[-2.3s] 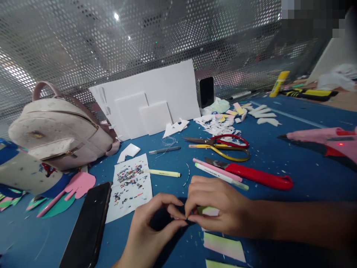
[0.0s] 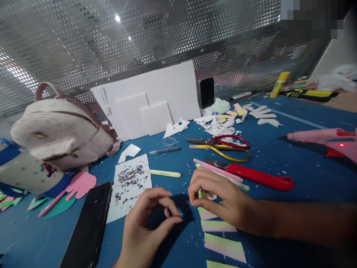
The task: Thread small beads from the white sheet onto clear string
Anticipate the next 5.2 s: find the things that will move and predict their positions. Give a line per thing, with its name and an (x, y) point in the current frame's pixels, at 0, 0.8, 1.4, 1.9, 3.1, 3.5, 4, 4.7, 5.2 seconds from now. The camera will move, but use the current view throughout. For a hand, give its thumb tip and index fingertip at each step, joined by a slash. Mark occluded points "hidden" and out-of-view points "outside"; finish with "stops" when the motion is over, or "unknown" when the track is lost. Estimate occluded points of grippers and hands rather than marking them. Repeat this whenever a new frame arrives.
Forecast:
clear beading string: (190, 206) (190, 207) (190, 206) (189, 207) (189, 207) (189, 207) (188, 217) (189, 214) (188, 196)
left hand: (179, 213)/(171, 196) (175, 212)/(168, 194) (176, 211)/(168, 195) (174, 211)/(168, 195) (174, 212)/(168, 196) (175, 211)/(168, 196) (182, 217)/(178, 207) (192, 228)/(189, 233) unknown
right hand: (191, 201)/(194, 205) (191, 202)/(195, 207) (192, 203)/(196, 207) (191, 201)/(196, 206) (193, 202)/(197, 208) (192, 202)/(197, 207) (192, 213)/(192, 217) (191, 210)/(193, 214) (192, 193)/(191, 197)

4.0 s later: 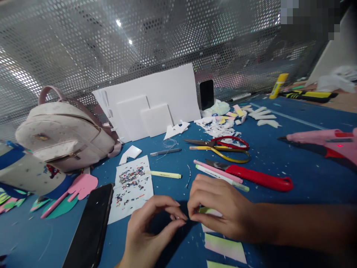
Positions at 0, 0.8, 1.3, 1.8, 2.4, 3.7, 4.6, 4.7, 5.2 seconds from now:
clear beading string: (189, 217) (190, 214) (188, 197) (187, 205) (186, 216) stops
left hand: (182, 217)/(178, 208) (192, 229)/(190, 234) unknown
right hand: (192, 214)/(192, 218) (191, 210)/(193, 215) (192, 194)/(191, 198) (193, 203)/(185, 206) (189, 213)/(191, 219) stops

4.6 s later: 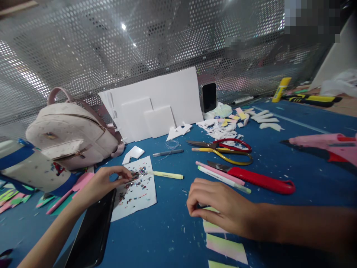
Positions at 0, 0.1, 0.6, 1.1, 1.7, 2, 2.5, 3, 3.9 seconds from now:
left hand: (129, 179)/(131, 181) (129, 180)/(131, 182) (133, 182)/(137, 181) (132, 179)/(135, 182) (131, 182)/(132, 186) (131, 182)/(132, 187) (128, 180)/(128, 183) (126, 182)/(127, 185) (125, 185)/(122, 188)

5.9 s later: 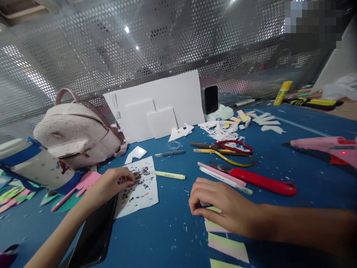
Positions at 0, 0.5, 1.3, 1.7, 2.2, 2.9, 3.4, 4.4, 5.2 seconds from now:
left hand: (132, 181)/(134, 184) (134, 181)/(136, 183) (133, 181)/(134, 183) (135, 181)/(135, 184) (132, 172)/(130, 177) (132, 180)/(134, 183) (134, 181)/(136, 185) (130, 169)/(132, 167) (136, 183)/(137, 184)

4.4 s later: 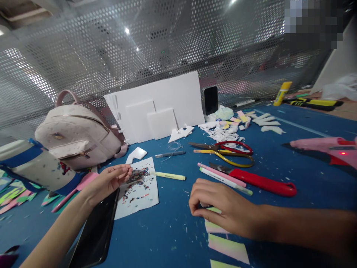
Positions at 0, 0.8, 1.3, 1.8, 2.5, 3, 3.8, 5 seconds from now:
clear beading string: (192, 214) (192, 214) (192, 214) (192, 215) (192, 214) (192, 214) (193, 208) (192, 207)
left hand: (131, 170)/(132, 167) (136, 184)/(137, 185) (135, 183)/(137, 186) (136, 183)/(135, 186) (136, 183)/(138, 186) (139, 179)/(138, 182) (181, 213)/(178, 218) (176, 209)/(182, 206)
right hand: (194, 211)/(197, 218) (194, 210)/(197, 217) (194, 210)/(197, 217) (194, 210)/(197, 218) (194, 210)/(197, 216) (194, 211)/(198, 217) (196, 205)/(199, 210) (195, 203)/(198, 208)

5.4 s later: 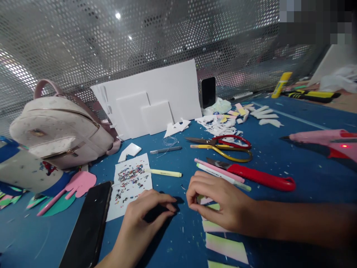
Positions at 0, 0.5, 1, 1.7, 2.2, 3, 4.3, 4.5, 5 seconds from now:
clear beading string: (189, 207) (188, 209) (188, 210) (188, 209) (188, 211) (188, 216) (184, 213) (184, 212) (186, 208)
left hand: (174, 208)/(178, 203) (177, 215)/(179, 202) (175, 213)/(178, 200) (175, 213)/(178, 200) (176, 214)/(179, 202) (185, 217)/(182, 219) (181, 233)/(188, 240) (175, 212)/(178, 220) (183, 215)/(184, 213)
right hand: (191, 205)/(194, 209) (192, 206)/(194, 211) (192, 205)/(194, 211) (191, 205)/(193, 210) (191, 206)/(193, 211) (192, 213)/(190, 218) (200, 200)/(190, 209) (198, 209)/(187, 213) (189, 205)/(191, 209)

